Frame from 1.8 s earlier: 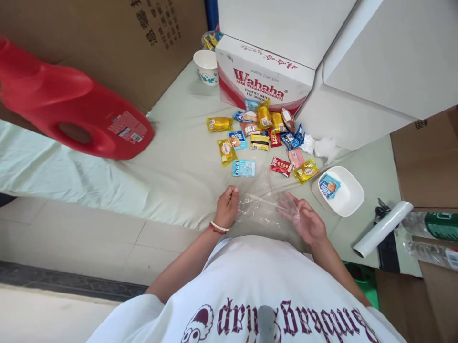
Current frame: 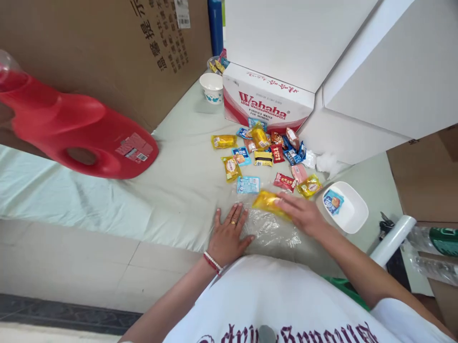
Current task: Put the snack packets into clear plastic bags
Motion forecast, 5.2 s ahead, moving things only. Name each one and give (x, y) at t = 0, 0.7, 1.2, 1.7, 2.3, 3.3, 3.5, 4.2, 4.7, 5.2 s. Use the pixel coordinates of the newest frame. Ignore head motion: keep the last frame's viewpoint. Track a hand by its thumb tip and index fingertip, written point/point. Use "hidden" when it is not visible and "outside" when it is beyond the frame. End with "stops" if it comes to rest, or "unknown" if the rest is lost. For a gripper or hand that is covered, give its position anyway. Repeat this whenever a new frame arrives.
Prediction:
clear plastic wrap: (268, 225) (270, 224) (269, 213) (261, 224) (261, 218) (273, 210) (325, 204) (348, 216) stops
yellow snack packet: (270, 203) (259, 218) (259, 218) (256, 220) (259, 216) (271, 209) (325, 202) (348, 216) stops
clear plastic wrap: (329, 164) (329, 164) (329, 164) (329, 164) (329, 164) (329, 164) (329, 164) (332, 163) (342, 175) (294, 217)
left hand: (251, 235)/(249, 210) (233, 243)/(238, 241) (238, 205)/(235, 199) (237, 205)/(236, 206) (258, 217)/(260, 218) (267, 223)/(262, 209) (256, 223)/(251, 215) (226, 227)/(228, 226) (236, 228)/(238, 228) (283, 217)/(279, 219)
right hand: (288, 207)/(275, 201) (297, 245)/(292, 246) (272, 194)/(273, 182) (266, 220)/(254, 218) (274, 227)/(265, 222) (276, 217)/(271, 202) (334, 208)/(329, 195) (344, 163)/(346, 163) (343, 180)/(351, 176) (300, 217)/(297, 216)

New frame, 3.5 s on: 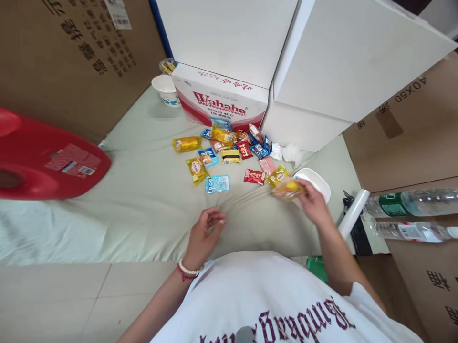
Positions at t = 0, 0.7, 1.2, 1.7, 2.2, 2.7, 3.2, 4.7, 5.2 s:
clear plastic wrap: (288, 190) (308, 197) stops
yellow snack packet: (289, 189) (308, 197) stops
clear plastic wrap: (293, 153) (295, 153) (300, 162) (261, 207) (236, 209) (242, 206) (242, 207) (255, 225) (244, 212)
clear plastic wrap: hidden hidden hidden (262, 210) (268, 176) (259, 169) stops
left hand: (223, 220)/(219, 213) (195, 231)/(198, 230) (204, 229)/(206, 229) (247, 209)/(247, 212) (239, 210)/(231, 213) (223, 209)/(224, 216) (221, 210)/(223, 214) (244, 222)/(235, 201) (227, 202)/(228, 213)
right hand: (297, 192)/(293, 181) (304, 151)/(306, 150) (300, 166)/(307, 161) (263, 206)/(262, 205) (266, 194)/(265, 186) (252, 204)/(252, 205) (265, 202)/(264, 207) (251, 210)/(254, 210) (269, 195)/(261, 189)

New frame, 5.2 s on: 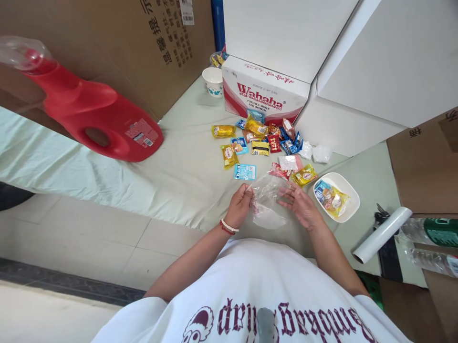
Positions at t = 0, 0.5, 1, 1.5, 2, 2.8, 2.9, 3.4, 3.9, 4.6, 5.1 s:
clear plastic wrap: (268, 201) (271, 197) (288, 191) (301, 192) (273, 199) (270, 198) (270, 198) (272, 209) (280, 211) (279, 196) (263, 202)
left hand: (255, 187)/(253, 198) (256, 194)/(252, 197) (273, 214)/(270, 209) (288, 213)/(283, 214) (262, 207)/(258, 208) (256, 207)/(254, 204) (256, 208)/(254, 202) (257, 218)/(265, 207) (275, 234)/(282, 220) (281, 194)/(279, 198) (233, 171)/(229, 173)
right hand: (296, 188)/(287, 183) (291, 186)/(292, 188) (303, 178)/(307, 182) (336, 174)/(341, 178) (284, 199)/(283, 189) (273, 223)/(264, 224) (263, 225)/(257, 220) (274, 213)/(274, 216) (275, 192)/(275, 194) (282, 197)/(279, 189) (296, 183)/(297, 187)

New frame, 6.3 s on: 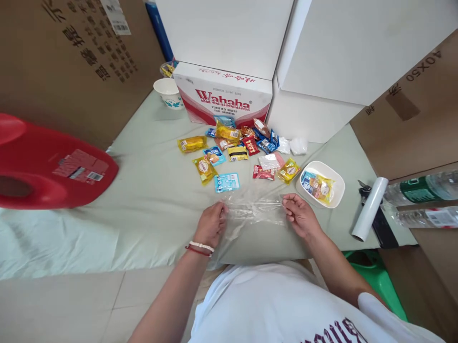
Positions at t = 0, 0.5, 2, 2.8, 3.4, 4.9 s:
clear plastic wrap: (254, 215) (264, 212) (261, 219) (255, 224) (253, 207) (258, 212)
yellow snack packet: (288, 171) (288, 171) (314, 174) (259, 215) stops
white plastic bowl: (321, 185) (332, 174) (343, 154) stops
left hand: (228, 201)/(226, 213) (235, 214)/(249, 205) (237, 256)/(235, 217) (221, 260)/(231, 249) (218, 213)/(208, 204) (254, 210)/(244, 200)
right hand: (283, 201)/(285, 200) (336, 192)/(333, 189) (310, 180)/(311, 170) (289, 253)/(283, 253) (265, 186)/(260, 178) (266, 205)/(259, 204)

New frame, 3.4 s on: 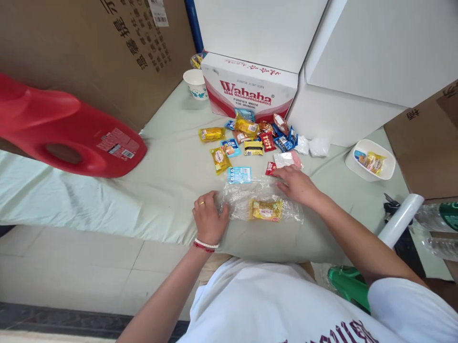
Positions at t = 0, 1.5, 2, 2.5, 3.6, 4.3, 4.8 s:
clear plastic wrap: (261, 202) (266, 208) (288, 189) hidden (368, 153) stops
clear plastic wrap: (283, 160) (283, 160) (283, 160) (283, 160) (259, 200) (251, 196) (264, 202)
yellow snack packet: (266, 210) (267, 209) (287, 189) hidden (368, 153) stops
left hand: (227, 202)/(218, 192) (262, 205)/(253, 194) (265, 211)/(262, 198) (221, 225)/(220, 221) (259, 199)/(260, 198) (243, 206)/(239, 206) (258, 210)/(260, 205)
right hand: (277, 183)/(272, 175) (274, 202)/(268, 201) (299, 190)/(298, 181) unknown

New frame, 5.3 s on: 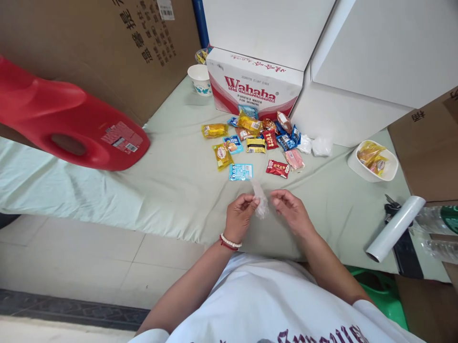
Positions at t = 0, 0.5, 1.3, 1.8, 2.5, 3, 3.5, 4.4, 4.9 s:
clear plastic wrap: (260, 201) (262, 200) (280, 200) (272, 202) (262, 209) (265, 216) (275, 217) (272, 197) (273, 203)
left hand: (258, 200)/(257, 201) (251, 203)/(248, 211) (268, 198)/(263, 205) (272, 208)/(268, 216) (265, 221)/(255, 226) (229, 214)/(226, 210) (253, 197)/(251, 209) (258, 192)/(249, 190) (243, 180)/(242, 188)
right hand: (274, 199)/(271, 198) (291, 191)/(291, 192) (314, 194)/(313, 192) (307, 208)/(306, 207) (279, 216)/(278, 205) (288, 196)/(290, 201) (295, 197)/(295, 201) (287, 186)/(290, 181) (298, 182)/(303, 173)

